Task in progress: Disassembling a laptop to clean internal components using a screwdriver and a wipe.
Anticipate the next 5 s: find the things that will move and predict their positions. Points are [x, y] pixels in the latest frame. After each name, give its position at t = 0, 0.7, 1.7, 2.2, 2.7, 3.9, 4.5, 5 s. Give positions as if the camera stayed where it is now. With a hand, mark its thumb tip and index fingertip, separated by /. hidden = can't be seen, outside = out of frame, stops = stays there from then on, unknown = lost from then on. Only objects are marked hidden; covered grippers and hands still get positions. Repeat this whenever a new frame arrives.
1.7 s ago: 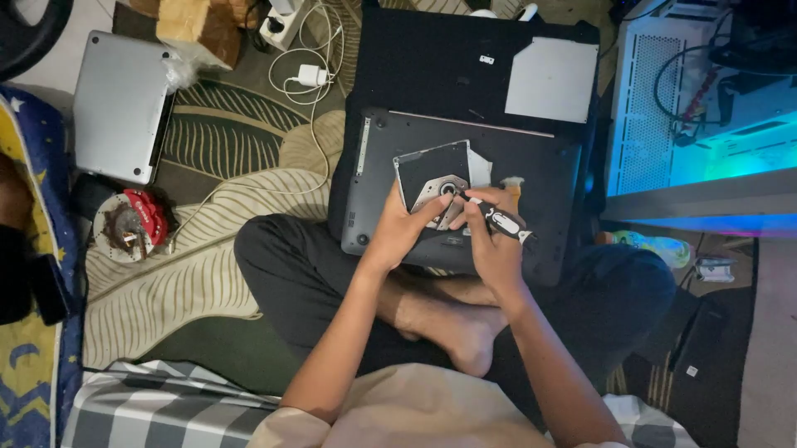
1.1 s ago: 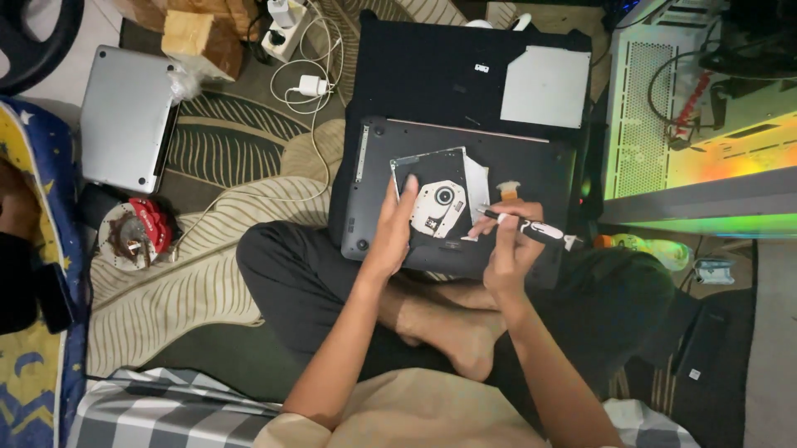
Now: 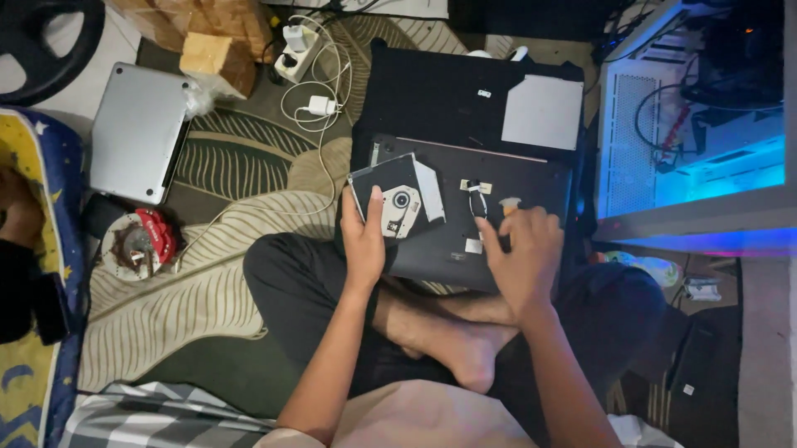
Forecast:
laptop optical drive: [395, 199] [407, 227] [469, 259] [475, 258] [490, 254] [468, 244] [419, 180] [413, 174]
small orange brush: [509, 209] [557, 274] [523, 281] [546, 278] [546, 267] [525, 285] [516, 108] [522, 89]
left hand: [376, 190]/[378, 186] [370, 220]/[402, 207] [420, 253]/[475, 240] [428, 253]/[478, 240] [444, 244]/[499, 235] [421, 226]/[458, 231] [392, 174]/[401, 168] [385, 169]/[396, 188]
right hand: [475, 224]/[503, 239] [575, 276]/[571, 268] [527, 304]/[523, 291] [541, 289]/[541, 278] [549, 286]/[539, 284] [539, 282]/[528, 294] [511, 104]/[509, 97] [500, 94]/[505, 95]

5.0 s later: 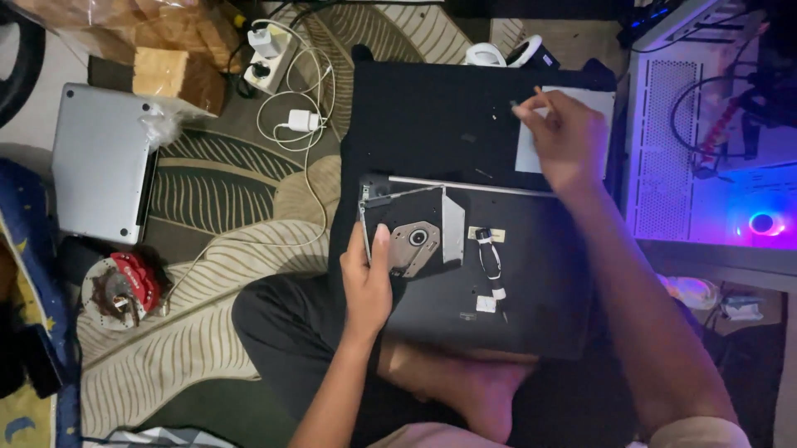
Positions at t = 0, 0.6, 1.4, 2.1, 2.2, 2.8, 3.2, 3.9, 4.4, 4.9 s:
laptop optical drive: [413, 231] [415, 232] [424, 234] [420, 227] [420, 226] [419, 223] [425, 218] [426, 228] [427, 214] [447, 238]
silver metal drive cover: [560, 127] [560, 127] [560, 127] [560, 127] [560, 127] [560, 127] [560, 127] [683, 126] [619, 376] [733, 446]
small orange brush: [544, 100] [568, 216] [458, 384] [459, 429] [481, 415] [579, 344] [571, 352] stops
tiny silver bracket: [514, 108] [514, 130] stops
left hand: [379, 229]/[393, 248] [378, 226]/[397, 238] [383, 227]/[404, 230] [368, 222]/[393, 217] [363, 222]/[390, 217] [368, 217]/[382, 198] [373, 214]/[394, 199] [379, 215]/[399, 217] [428, 247]/[399, 203] [425, 291]/[421, 247]
right hand: [518, 110]/[524, 111] [574, 157]/[541, 163] [447, 268]/[433, 276] [446, 270]/[435, 255] [469, 273]/[461, 269] [541, 257]/[564, 220] [607, 128]/[635, 122] [683, 149]/[683, 145] [640, 371]/[672, 320] [715, 426]/[734, 387]

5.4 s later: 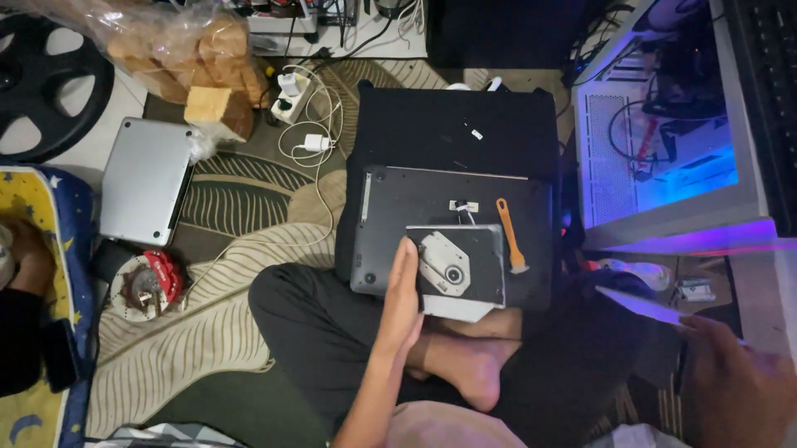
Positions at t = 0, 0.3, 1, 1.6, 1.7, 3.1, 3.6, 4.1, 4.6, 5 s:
laptop optical drive: [458, 270] [477, 270] [489, 260] [496, 263] [499, 261] [459, 283] [461, 279] [465, 294] [455, 291] [482, 303]
silver metal drive cover: [648, 309] [658, 318] [507, 293] [523, 309] [516, 305] [466, 297] [467, 290] [470, 290] [459, 289] [483, 304]
left hand: [408, 251]/[417, 236] [458, 273]/[416, 216] [474, 292]/[473, 292] [455, 278]/[476, 256] [458, 280]/[479, 256] [435, 293]/[438, 267] [431, 294]/[431, 268] [440, 301]/[439, 278] [438, 303]/[427, 286] [452, 312]/[452, 298]
right hand: [701, 333]/[699, 327] [714, 360]/[712, 346] [572, 287]/[578, 262] [572, 304]/[569, 289] [563, 302]/[565, 287] [513, 310]/[519, 288] [507, 309]/[519, 293] [517, 300]/[525, 287] [510, 294]/[494, 289] [508, 319]/[514, 296]

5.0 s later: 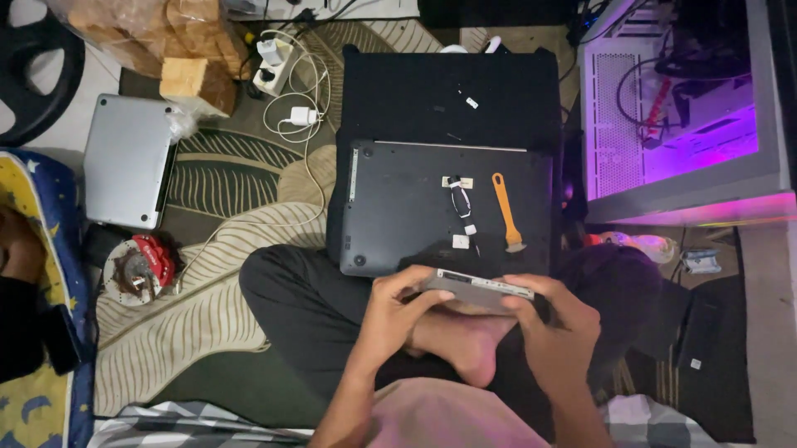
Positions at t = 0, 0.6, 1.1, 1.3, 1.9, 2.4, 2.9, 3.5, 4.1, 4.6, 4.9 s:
laptop optical drive: [477, 287] [455, 273] [460, 264] [462, 264] [469, 274] [484, 283] [449, 304] [397, 247] [444, 208] hidden hidden
silver metal drive cover: [477, 295] [458, 281] [462, 268] [464, 268] [469, 280] [482, 291] [449, 306] [397, 244] [446, 202] [452, 199] [452, 199]
black and white screwdriver: [461, 204] [461, 204] [461, 204] [461, 204] [461, 204] [461, 204] [461, 204] [461, 203] [582, 190] [594, 197] [529, 222]
left hand: [445, 298]/[445, 283] [431, 288]/[427, 278] [436, 277]/[443, 257] [444, 284]/[445, 255] [437, 287]/[432, 270] [439, 281]/[441, 253] [416, 274]/[427, 269] [345, 224]/[364, 222] [427, 202]/[409, 167] [424, 196]/[426, 175] [467, 253]/[470, 257]
right hand: [505, 304]/[511, 281] [514, 295]/[505, 278] [510, 285]/[501, 267] [507, 281]/[497, 275] [517, 300]/[535, 243] [519, 307]/[521, 297] [484, 310]/[478, 306] [454, 229]/[469, 199] [565, 207]/[640, 164] [560, 213]/[655, 178] [506, 247]/[573, 203]

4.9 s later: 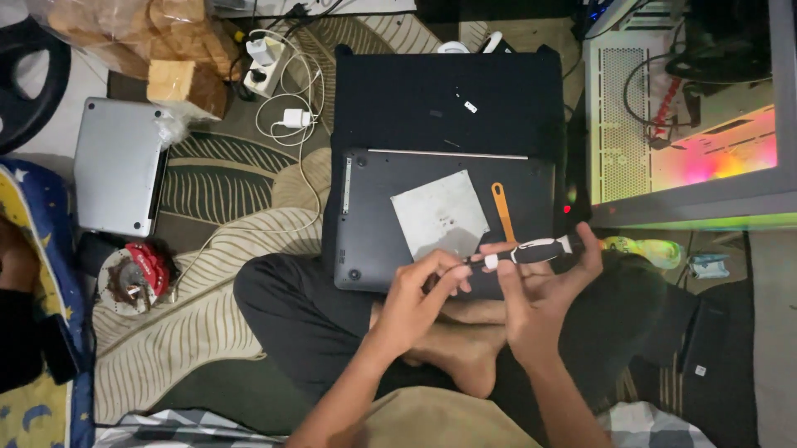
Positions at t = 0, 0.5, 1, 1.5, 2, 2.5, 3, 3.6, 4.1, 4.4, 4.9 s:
black and white screwdriver: [526, 253] [562, 211] [555, 205] [582, 218] [578, 373] outside outside outside outside outside [702, 431]
left hand: [462, 275]/[466, 278] [431, 182]/[432, 180] [444, 149]/[448, 138] [462, 133]/[473, 117] [454, 311]/[464, 309] [468, 357]/[480, 357] [467, 374]/[483, 374] [442, 390]/[450, 401] [491, 340]/[496, 312] [502, 321]/[477, 322] [472, 341]/[445, 332]
right hand: [503, 269]/[574, 226] [544, 220]/[610, 197] [528, 213]/[585, 183] [549, 216]/[617, 195] [525, 339]/[615, 337] [523, 386]/[618, 393] [519, 416]/outside [473, 430]/outside [507, 417]/[581, 408] [563, 425]/[653, 413] [645, 390]/[763, 394]

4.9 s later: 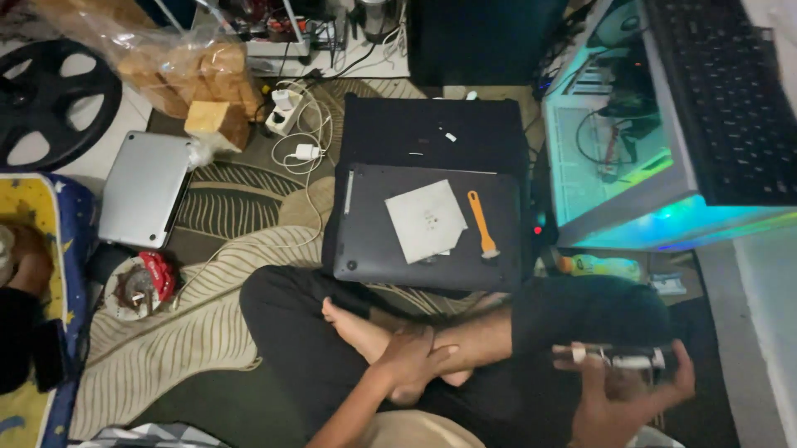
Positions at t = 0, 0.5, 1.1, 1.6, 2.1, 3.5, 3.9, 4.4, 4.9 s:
black and white screwdriver: [616, 358] [503, 128] [462, 102] [471, 114] [485, 107] [460, 116] [461, 116] [487, 148] [504, 199]
left hand: [451, 350]/[427, 346] [431, 326]/[430, 326] [431, 318]/[430, 317] [431, 323]/[426, 327] [429, 316]/[425, 321] [427, 326]/[422, 326] [428, 325]/[421, 333] [435, 326]/[441, 323] [456, 216]/[454, 191]
right hand: [591, 362]/[672, 350] [480, 139]/[529, 103] [451, 117]/[475, 78] [461, 127]/[488, 89] [474, 119]/[508, 86] [449, 127]/[474, 94] [449, 128]/[473, 96] [467, 161]/[510, 124] [497, 204]/[541, 182]

